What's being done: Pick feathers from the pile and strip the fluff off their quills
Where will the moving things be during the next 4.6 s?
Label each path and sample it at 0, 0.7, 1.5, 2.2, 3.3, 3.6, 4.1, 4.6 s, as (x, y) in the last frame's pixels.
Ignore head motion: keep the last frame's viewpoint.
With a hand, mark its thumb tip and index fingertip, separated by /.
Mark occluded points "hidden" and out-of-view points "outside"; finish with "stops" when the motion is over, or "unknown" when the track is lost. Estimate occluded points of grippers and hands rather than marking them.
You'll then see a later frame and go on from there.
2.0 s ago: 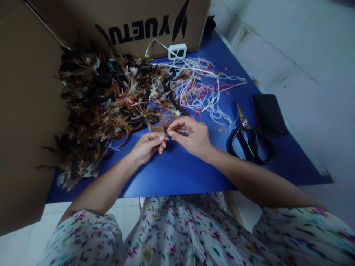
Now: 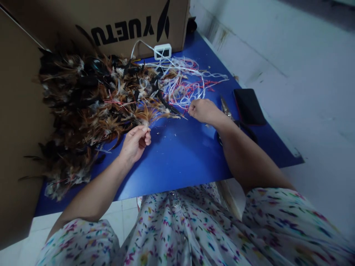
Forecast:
small brown feather tuft: (146, 120) (147, 121) (155, 127) (146, 121) (164, 125) (159, 122) (161, 127) (168, 108)
left hand: (150, 129)/(148, 131) (153, 130)/(150, 132) (158, 132)/(157, 135) (149, 127)/(149, 130) (156, 134)/(156, 136) (151, 129)/(152, 134) (153, 132)/(154, 136) (155, 133)/(156, 136)
right hand: (192, 112)/(192, 113) (165, 124)/(170, 118) (162, 130)/(159, 129) (164, 123)/(164, 122) (159, 136)/(160, 134) (159, 141)/(156, 140) (161, 142)/(158, 146) (158, 132)/(158, 134)

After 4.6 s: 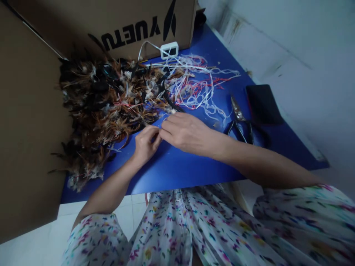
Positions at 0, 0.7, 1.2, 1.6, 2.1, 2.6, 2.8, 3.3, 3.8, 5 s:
small brown feather tuft: (174, 110) (190, 63) (168, 66) (169, 83) (188, 91) (174, 62) (170, 63) (167, 64) stops
left hand: (161, 133)/(162, 136) (172, 76)/(172, 82) (162, 75)/(161, 83) (163, 85)/(166, 91) (179, 91)/(176, 99) (163, 74)/(162, 82) (158, 75)/(160, 81) (158, 79)/(159, 82) (158, 82)/(160, 81) (162, 86)/(164, 80)
right hand: (164, 133)/(164, 135) (176, 77)/(176, 81) (175, 81)/(173, 86) (179, 83)/(175, 91) (181, 75)/(179, 84) (170, 81)/(178, 83) (165, 80)/(173, 84) (162, 79)/(160, 80) (160, 79)/(160, 81) (157, 75)/(166, 78)

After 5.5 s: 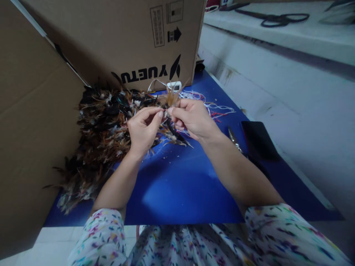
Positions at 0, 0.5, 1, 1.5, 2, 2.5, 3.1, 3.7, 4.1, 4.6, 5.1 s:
small brown feather tuft: (169, 102) (169, 104) (170, 103) (166, 107) (164, 110) (166, 116) (169, 125) (173, 129) stops
left hand: (162, 113)/(163, 111) (162, 112)/(161, 110) (160, 111)/(159, 114) (162, 112)/(159, 115) (162, 110)/(158, 115) (166, 111)/(157, 113) (172, 116)/(167, 117) (174, 119)/(170, 122) (173, 118)/(168, 120) (173, 117)/(166, 118) (172, 115)/(165, 118)
right hand: (162, 109)/(174, 114) (165, 113)/(175, 116) (165, 113)/(177, 116) (166, 121)/(175, 120) (163, 120)/(168, 120) (171, 115)/(170, 113) (173, 115)/(172, 112) (173, 116)/(170, 113) (173, 110)/(170, 111) (172, 117)/(172, 121) (174, 118)/(174, 121)

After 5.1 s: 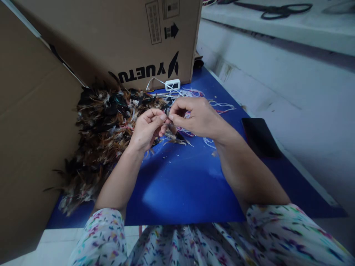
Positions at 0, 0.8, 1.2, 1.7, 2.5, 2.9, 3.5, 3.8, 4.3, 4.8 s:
small brown feather tuft: (171, 126) (170, 119) (168, 121) (168, 122) (170, 124) (171, 124) stops
left hand: (170, 115)/(163, 117) (172, 119)/(161, 117) (171, 117)/(161, 115) (168, 114)/(161, 116) (163, 113)/(158, 114) (163, 114)/(159, 113) (164, 116)/(161, 113) (165, 115)/(160, 113) (165, 113)/(157, 113) (163, 114)/(156, 111)
right hand: (172, 117)/(173, 121) (173, 124)/(166, 119) (174, 121)/(169, 120) (172, 119)/(168, 118) (162, 115)/(167, 117) (162, 115)/(165, 116) (166, 116)/(170, 118) (167, 118)/(172, 119) stops

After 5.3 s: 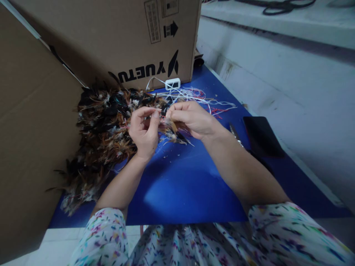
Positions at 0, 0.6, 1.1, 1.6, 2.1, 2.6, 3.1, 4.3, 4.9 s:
small brown feather tuft: (171, 126) (170, 131) (166, 133) (164, 132) (164, 132) (162, 131) (159, 128) (168, 106) (145, 112)
left hand: (159, 112)/(153, 110) (158, 113)/(151, 108) (154, 112)/(149, 107) (152, 111)/(147, 107) (153, 109)/(146, 108) (155, 109)/(147, 110) (161, 114)/(155, 114) (175, 117)/(171, 121) (151, 122)/(149, 125)
right hand: (164, 120)/(171, 120) (167, 125)/(168, 126) (165, 127)/(166, 130) (164, 128)/(166, 130) (159, 128)/(167, 130) (159, 127)/(166, 130) (165, 129)/(156, 122) (172, 90)/(179, 102) (199, 66)/(194, 87)

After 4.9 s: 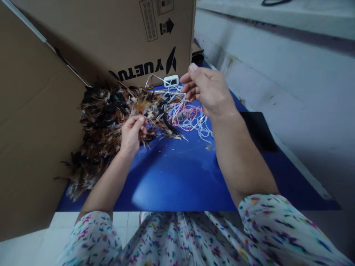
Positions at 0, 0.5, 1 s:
small brown feather tuft: (139, 108) (86, 147) (70, 171)
left hand: (145, 117)/(144, 120) (88, 155)/(91, 156) (67, 184)/(68, 181)
right hand: (185, 63)/(182, 83) (169, 101)/(169, 102) (166, 125)/(165, 122)

